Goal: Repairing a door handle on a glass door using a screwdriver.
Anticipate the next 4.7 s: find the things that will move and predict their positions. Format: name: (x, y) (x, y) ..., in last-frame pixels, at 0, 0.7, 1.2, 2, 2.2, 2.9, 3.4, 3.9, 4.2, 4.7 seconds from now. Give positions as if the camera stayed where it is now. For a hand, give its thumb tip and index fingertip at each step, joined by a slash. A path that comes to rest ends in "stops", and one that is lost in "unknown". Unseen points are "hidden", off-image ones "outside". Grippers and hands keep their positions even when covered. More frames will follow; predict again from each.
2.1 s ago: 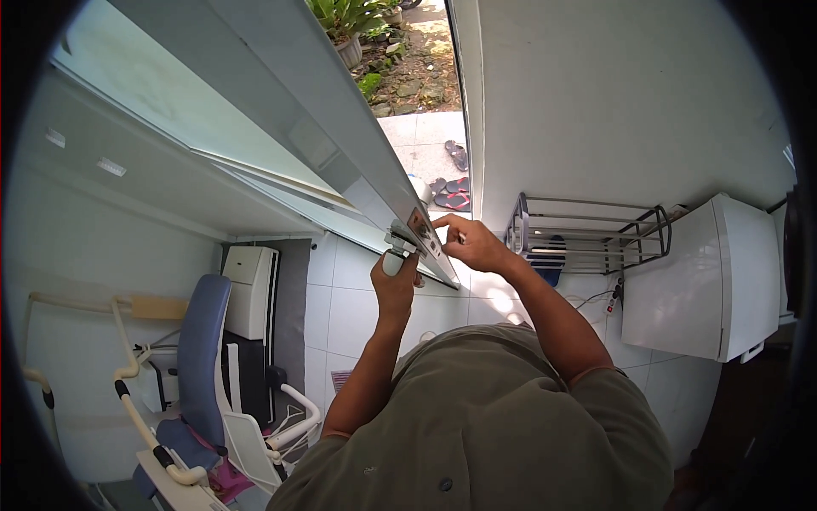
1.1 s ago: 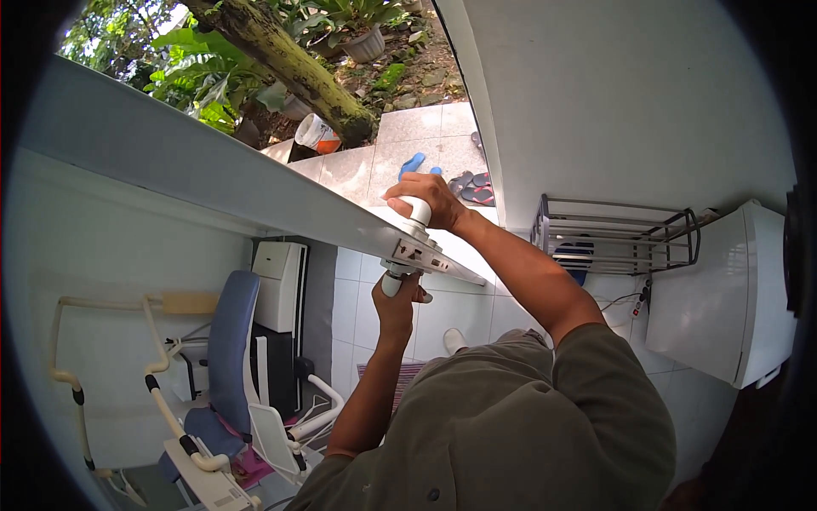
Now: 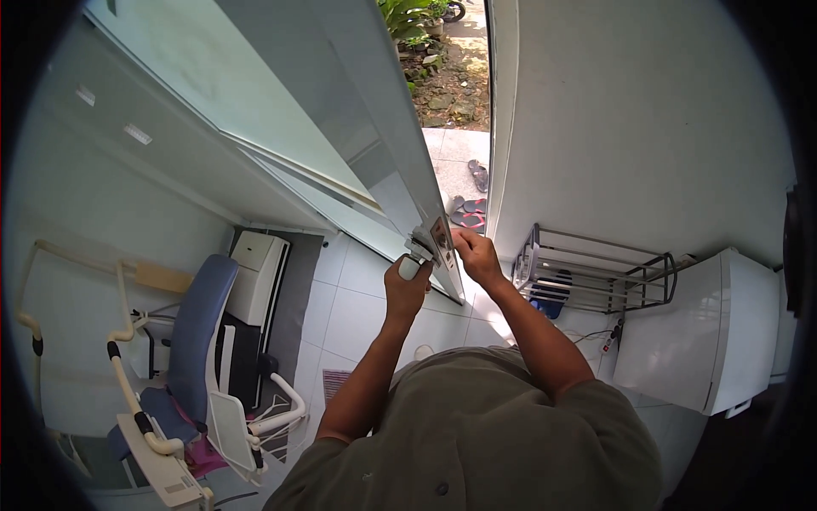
glass door with gray frame: (313, 141) (339, 149) (338, 146) (351, 147) stops
white lever door handle: (408, 268) (426, 251) (424, 250) (433, 249) (437, 249) (440, 248) (439, 250) (439, 252) (432, 260) (423, 273)
left hand: (427, 266)/(426, 267) (443, 254)/(441, 252) (443, 250)/(441, 249) (448, 250)/(446, 251) (452, 250)/(452, 250) (454, 249)/(454, 249) (458, 249)/(458, 254) (459, 255)/(457, 256) (453, 266)/(451, 265) (432, 289)/(421, 284)
right hand: (449, 242)/(446, 231) (461, 252)/(466, 235) (453, 251)/(465, 236) (459, 255)/(470, 236) stops

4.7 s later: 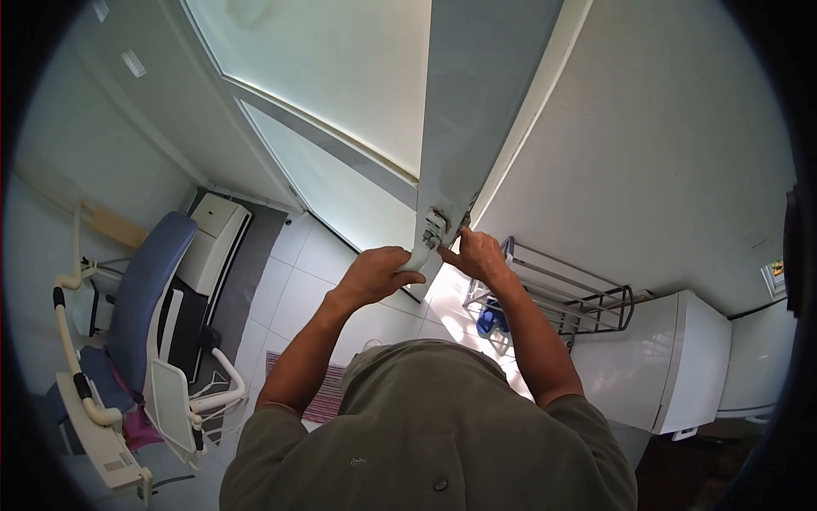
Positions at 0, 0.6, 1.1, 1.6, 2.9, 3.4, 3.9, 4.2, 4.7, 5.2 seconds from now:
glass door with gray frame: (364, 128) (357, 127) (346, 101) (267, 117) (340, 142) (349, 145) (345, 140) (343, 139) stops
white lever door handle: (408, 262) (405, 244) (390, 249) (349, 272) (390, 266) (397, 263) (395, 265) (392, 266) (385, 266) (383, 267)
left hand: (415, 279)/(405, 273) (408, 256)/(388, 242) (394, 259)/(378, 243) (363, 283)/(348, 263) (396, 273)/(375, 260) (401, 272)/(382, 261) (404, 278)/(377, 266) (400, 279)/(376, 267) (392, 278)/(373, 263) (388, 276)/(374, 262)
right hand: (445, 254)/(455, 236) (443, 254)/(453, 234) (430, 260)/(443, 241) (400, 277)/(415, 259) (424, 274)/(440, 256) (427, 275)/(441, 256) (427, 273)/(439, 258) (427, 274)/(440, 259) (423, 276)/(433, 242) (422, 277)/(431, 242)

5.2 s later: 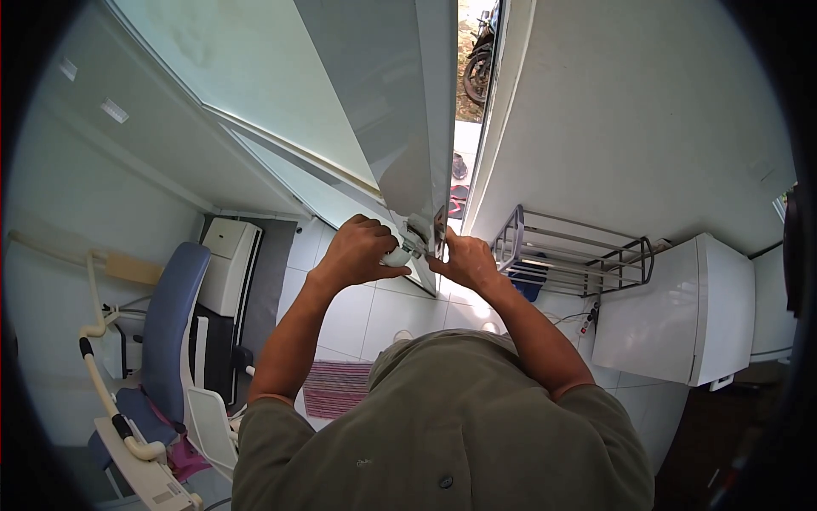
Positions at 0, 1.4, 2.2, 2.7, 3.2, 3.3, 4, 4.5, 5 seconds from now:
glass door with gray frame: (325, 141) (319, 138) (315, 143) (319, 148) (329, 160) stops
white lever door handle: (393, 257) (389, 260) (388, 264) (382, 257) (343, 277) (354, 275) (364, 275) (399, 285) (392, 283)
left hand: (400, 266)/(383, 254) (367, 250)/(384, 252) (367, 253)/(384, 257) (375, 250)/(390, 255) (349, 276)/(357, 285) (360, 273)/(368, 281) (382, 275)/(388, 284) (426, 297)/(427, 293) (418, 292)/(422, 284)
right hand: (435, 260)/(438, 224) (431, 260)/(439, 239) (413, 256)/(436, 239) (413, 247)/(444, 243) (424, 242)/(451, 234) (425, 241)/(453, 231) (457, 287)/(448, 272) (435, 290)/(435, 282) (434, 295)/(434, 292)

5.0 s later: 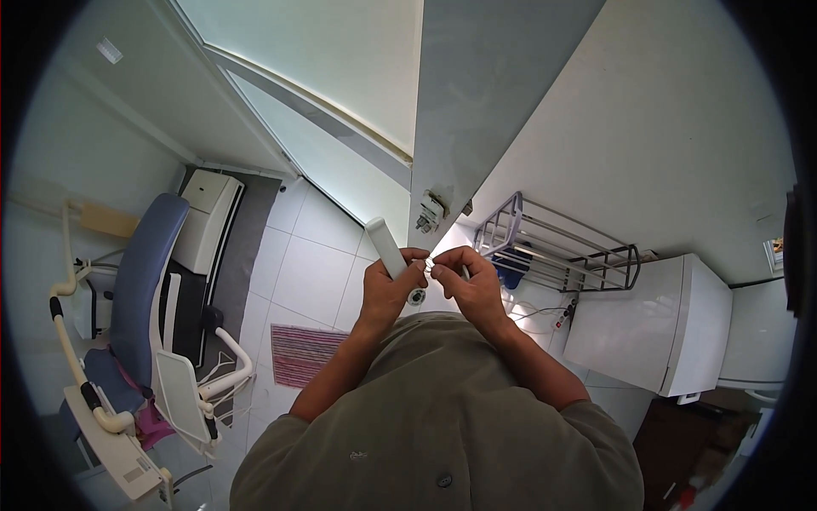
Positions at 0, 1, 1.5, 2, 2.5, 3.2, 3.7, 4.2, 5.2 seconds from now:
white lever door handle: (392, 254) (387, 231) (385, 234) (382, 224) (387, 221) (395, 220) (403, 220) (408, 213) (396, 242)
white handle cover plate: hidden hidden hidden hidden hidden (472, 232) (460, 233) (445, 221) (457, 233)
small metal coil spring: (428, 267) (425, 224) (423, 224) (423, 222) (428, 218) (433, 214) stops
left hand: (420, 267)/(424, 259) (416, 232)/(420, 218) (413, 233)/(418, 219) (411, 222)/(418, 213) (417, 223)/(426, 212) (427, 221)/(430, 208) (431, 225)/(435, 208) (439, 218)/(446, 199) (427, 243)/(432, 230)
right hand: (437, 272)/(437, 269) (437, 240)/(440, 237) (433, 235)/(436, 232) (430, 234)/(436, 233) (437, 235)/(441, 228) (475, 238)/(480, 219) (466, 227)/(461, 219) (457, 230)/(446, 227) (471, 247)/(473, 237)

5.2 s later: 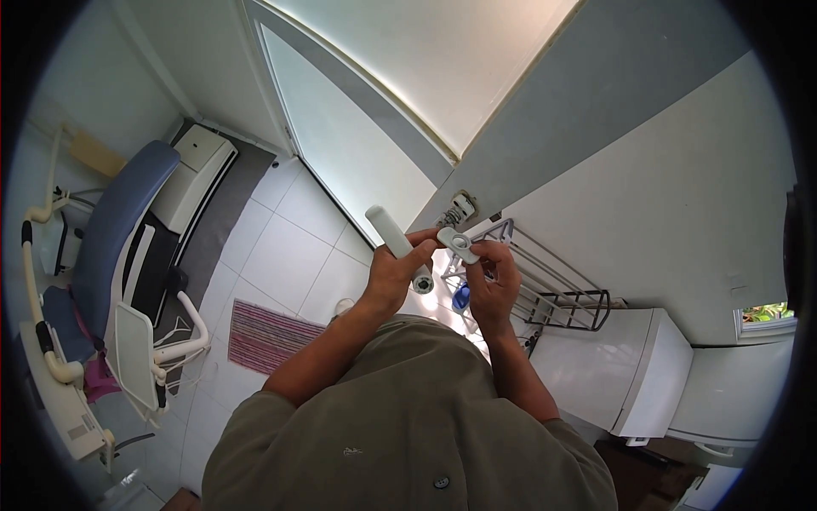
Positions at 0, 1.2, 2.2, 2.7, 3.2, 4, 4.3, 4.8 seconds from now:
white lever door handle: (396, 240) (388, 242) (391, 238) (403, 246) (418, 225) (402, 230) stops
white handle cover plate: (458, 244) (429, 240) (430, 230) (456, 241) (473, 241) (466, 232) (460, 226) (461, 218)
left hand: (428, 248)/(433, 237) (421, 254)/(423, 233) (427, 248)/(420, 222) (436, 252)/(430, 227) (448, 231)/(440, 213) (434, 235)/(428, 219) stops
right hand: (469, 260)/(474, 251) (434, 258)/(438, 251) (442, 257)/(446, 247) (467, 250)/(471, 249) (482, 251)/(485, 250) (476, 242)/(479, 241) (471, 235)/(473, 229) (472, 228)/(473, 224)

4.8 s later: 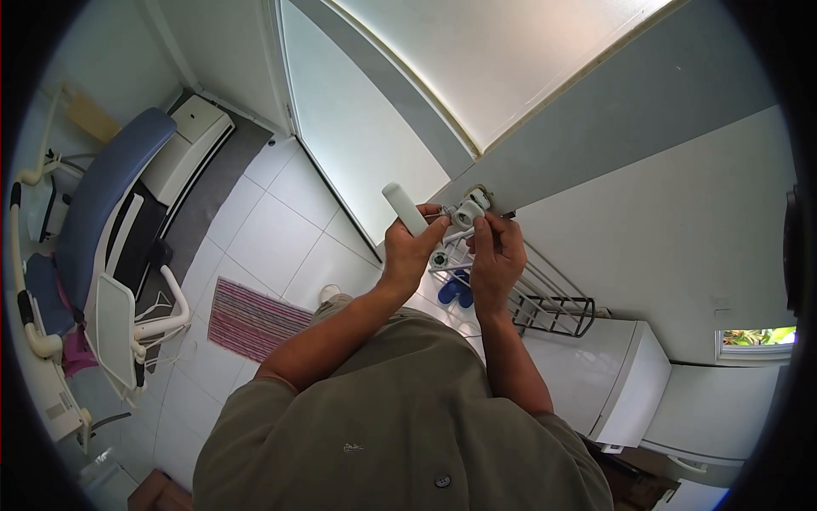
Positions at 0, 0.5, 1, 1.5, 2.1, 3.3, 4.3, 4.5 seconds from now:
white lever door handle: (410, 216) (407, 213) (403, 216) (391, 222) (373, 255) (407, 211) (415, 209) (414, 208)
white handle cover plate: (468, 212) (465, 209) (457, 218) (446, 225) (437, 254) (468, 208) (471, 204) (472, 203)
small metal coil spring: (444, 213) (439, 210) (435, 212) (424, 220) (416, 254) (442, 209) (452, 206) (452, 206)
left hand: (442, 223)/(436, 212) (438, 216)/(436, 209) (436, 219)/(431, 211) (423, 227)/(420, 217) (411, 265)/(407, 244) (438, 217)/(434, 206) (452, 215)/(446, 204) (451, 215)/(446, 204)
right hand: (479, 224)/(480, 219) (474, 222)/(475, 223) (469, 228)/(472, 225) (461, 236)/(462, 232) (457, 249)/(452, 248) (476, 224)/(481, 222) (478, 221)/(496, 216) (482, 220)/(516, 213)

